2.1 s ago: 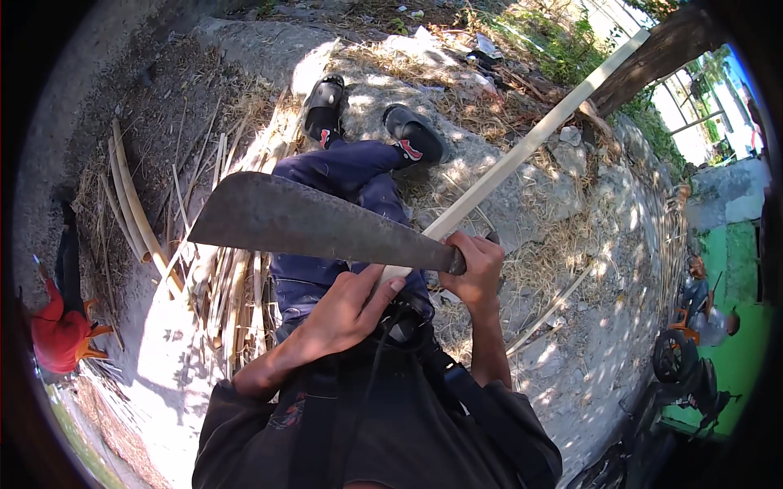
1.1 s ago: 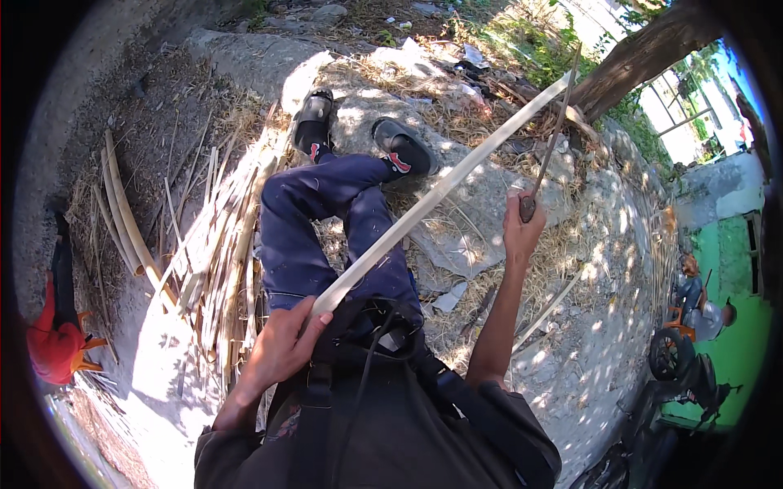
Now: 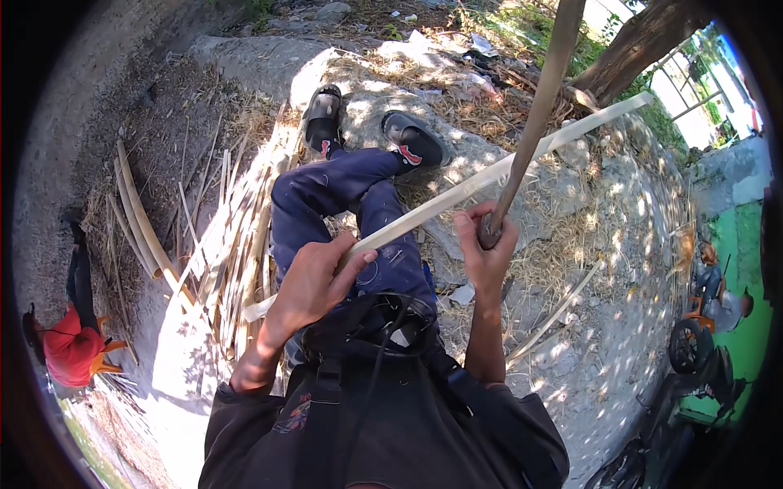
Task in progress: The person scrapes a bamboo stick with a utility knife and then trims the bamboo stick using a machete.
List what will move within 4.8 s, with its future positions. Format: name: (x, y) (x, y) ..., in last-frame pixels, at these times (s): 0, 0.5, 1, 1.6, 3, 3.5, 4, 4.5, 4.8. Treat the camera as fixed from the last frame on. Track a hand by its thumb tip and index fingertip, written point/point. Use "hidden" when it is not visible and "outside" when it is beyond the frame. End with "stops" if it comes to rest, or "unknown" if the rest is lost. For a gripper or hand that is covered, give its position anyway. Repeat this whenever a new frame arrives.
machete with wooden handle: (538, 116) (329, 208) (360, 169) (445, 123) (590, 195) (605, 189) (523, 143) (418, 136) (446, 132)
long flat bamboo stick: (459, 193) (475, 185) (475, 174) (450, 171) (455, 242) (465, 232) (467, 186) (474, 147) (500, 154)
left hand: (370, 255)/(353, 257) (388, 268)/(382, 257) (383, 271)/(371, 273) (356, 283)/(341, 294) (353, 293)/(368, 272) (348, 284)/(346, 301) (373, 268)/(365, 267) (385, 267)/(380, 268) (386, 271)/(385, 278)
right hand: (457, 213)/(465, 218) (419, 255)/(429, 239) (442, 242)/(453, 225) (482, 201)/(495, 195) (552, 197)/(538, 193) (570, 190)/(549, 175) (466, 230)/(462, 206) (433, 252)/(449, 257) (426, 272)/(441, 269)

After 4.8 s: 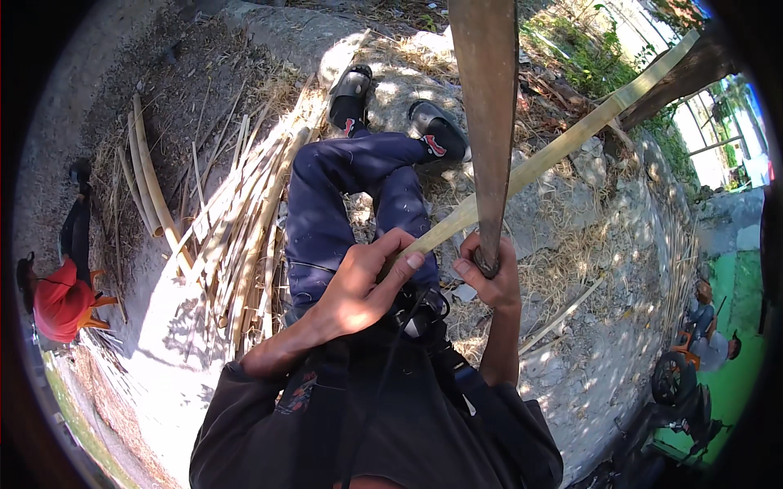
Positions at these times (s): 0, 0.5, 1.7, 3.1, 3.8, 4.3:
machete with wooden handle: (491, 128) (468, 128) (356, 216) (365, 216) (354, 207) (360, 205)
long flat bamboo stick: (544, 159) (548, 153) (545, 141) (520, 134) (528, 137) (518, 135)
left hand: (418, 256)/(413, 263) (419, 255)/(416, 261) (424, 263)/(422, 283) (419, 266)/(423, 275) (418, 270)/(422, 281) (416, 272)/(421, 277)
right hand: (451, 262)/(466, 261) (443, 268)/(459, 268) (462, 243)/(474, 243) (470, 238)/(479, 231) (458, 253)/(466, 238) (462, 246)/(467, 232)

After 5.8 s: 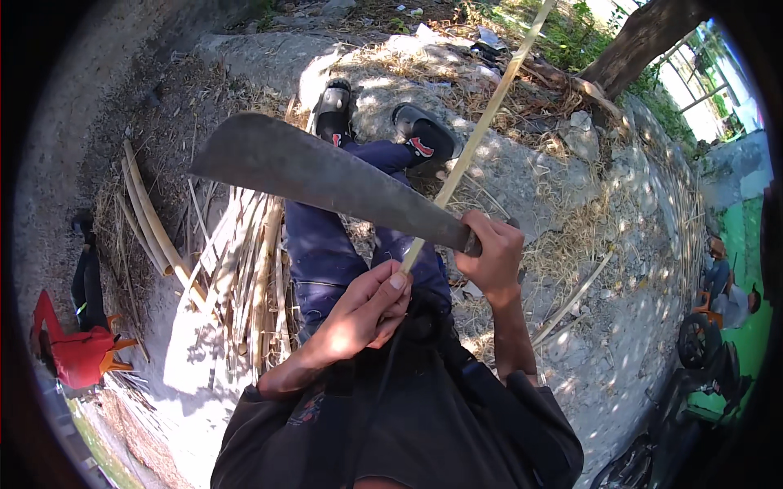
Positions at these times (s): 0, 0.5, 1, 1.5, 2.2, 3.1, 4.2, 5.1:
machete with wooden handle: (355, 187) (347, 217) (350, 218) (555, 109) (543, 118) (514, 117) (568, 103) (557, 103)
long flat bamboo stick: (481, 128) (477, 129) (475, 129) (467, 126) (491, 135) (491, 144) (446, 113) (500, 149)
left hand: (402, 273)/(405, 298) (402, 273)/(406, 290) (402, 272)/(407, 286) (393, 263)/(393, 266) (401, 265)/(398, 261) (400, 267)/(394, 263) (371, 252)/(369, 275) (388, 249)/(385, 295)
right hand: (455, 244)/(458, 228) (451, 254)/(454, 235) (451, 248)/(456, 233) (485, 209)/(491, 207) (452, 213)/(450, 211) (447, 219)/(448, 217) (514, 201)/(516, 197) (462, 199)/(460, 189)

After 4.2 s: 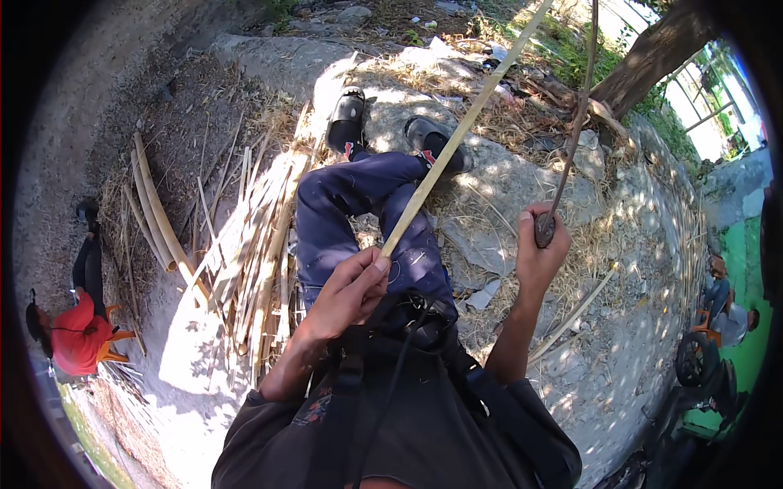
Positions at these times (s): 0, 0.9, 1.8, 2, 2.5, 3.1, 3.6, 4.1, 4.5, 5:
machete with wooden handle: (577, 122) (568, 123) (526, 115) (601, 140) (605, 124) (601, 134) (490, 121) (352, 231) (359, 228) (374, 202)
long flat bamboo stick: (462, 128) (512, 165) (520, 129) (516, 122) (531, 158) (519, 165) (500, 131) (530, 145) (528, 145) (518, 148)
left hand: (385, 259)/(382, 281) (403, 256)/(396, 301) (400, 226)/(418, 272) (382, 236)/(405, 269) (368, 257)/(376, 273) (410, 258)/(398, 252) (412, 255)/(403, 224) (423, 270)/(417, 247) (420, 267)/(420, 251) (414, 269)/(396, 248)
right hand: (523, 215)/(525, 211) (475, 211)/(473, 202) (449, 215)/(451, 213) (473, 210)/(481, 188) (492, 189)/(491, 192) (488, 191)/(492, 193) (474, 229)/(489, 232) (446, 255)/(457, 253) (449, 250)/(462, 255) (468, 241)/(478, 238)

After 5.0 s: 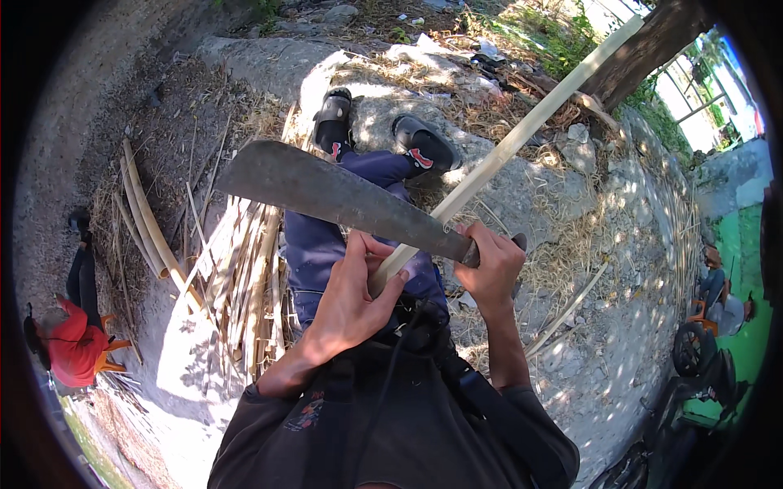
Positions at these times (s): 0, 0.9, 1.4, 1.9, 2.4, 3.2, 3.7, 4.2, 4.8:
machete with wooden handle: (361, 204) (551, 116) (583, 137) (555, 128) (363, 210) (366, 207) (515, 123) (344, 229) (375, 179)
long flat bamboo stick: (508, 147) (474, 170) (476, 198) (480, 182) (504, 173) (492, 165) (469, 188) (496, 162) (492, 169)
left hand: (403, 272)/(384, 251) (368, 266)/(360, 269) (373, 286)/(362, 266) (387, 273)/(373, 272) (416, 271)/(414, 263) (401, 276)/(394, 280) (375, 298)/(362, 306) (404, 277)/(403, 267) (399, 288)/(384, 296)
right hand: (458, 242)/(468, 239) (488, 193)/(486, 183) (500, 189)/(500, 195) (504, 209)/(507, 218) (443, 254)/(453, 255) (450, 251)/(460, 241) (504, 204)/(515, 203) (431, 262)/(440, 258) (455, 244)/(465, 236)

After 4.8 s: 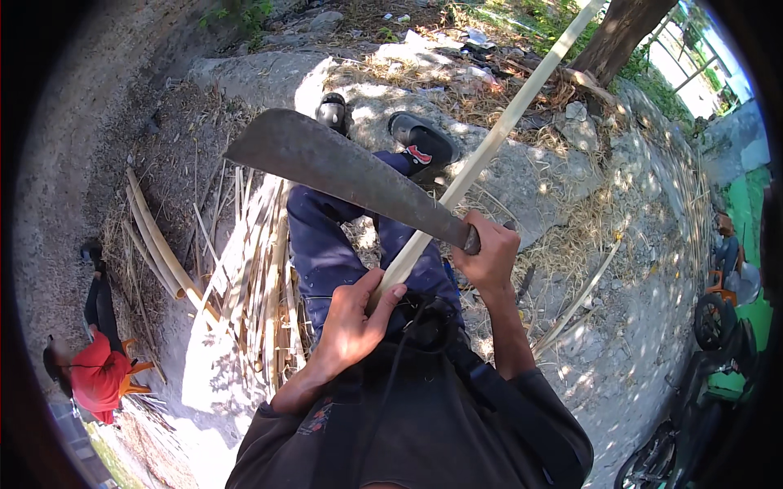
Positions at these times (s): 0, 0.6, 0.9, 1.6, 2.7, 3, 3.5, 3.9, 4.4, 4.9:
machete with wooden handle: (367, 181) (533, 77) (562, 102) (544, 119) (353, 191) (406, 143) (335, 228) (336, 228) (340, 225) (342, 220)
long flat bamboo stick: (481, 156) (461, 186) (459, 198) (447, 206) (453, 197) (452, 192) (460, 193) (449, 185) (449, 180) (446, 174)
left hand: (400, 287)/(386, 295) (356, 319)/(344, 327) (334, 310)/(325, 314) (394, 262)/(381, 249) (403, 265)/(398, 260) (400, 261)/(397, 266) (400, 260)/(410, 258) (393, 253)/(398, 259) (391, 252)/(395, 250) (389, 249)/(389, 257)
right hand: (455, 237)/(463, 227) (515, 161)/(523, 165) (510, 160)/(498, 162) (470, 182)/(461, 183) (434, 249)/(445, 242) (450, 234)/(464, 229) (431, 251)/(439, 245) (430, 261)/(433, 243) (433, 252)/(440, 239) (436, 250)/(442, 228)

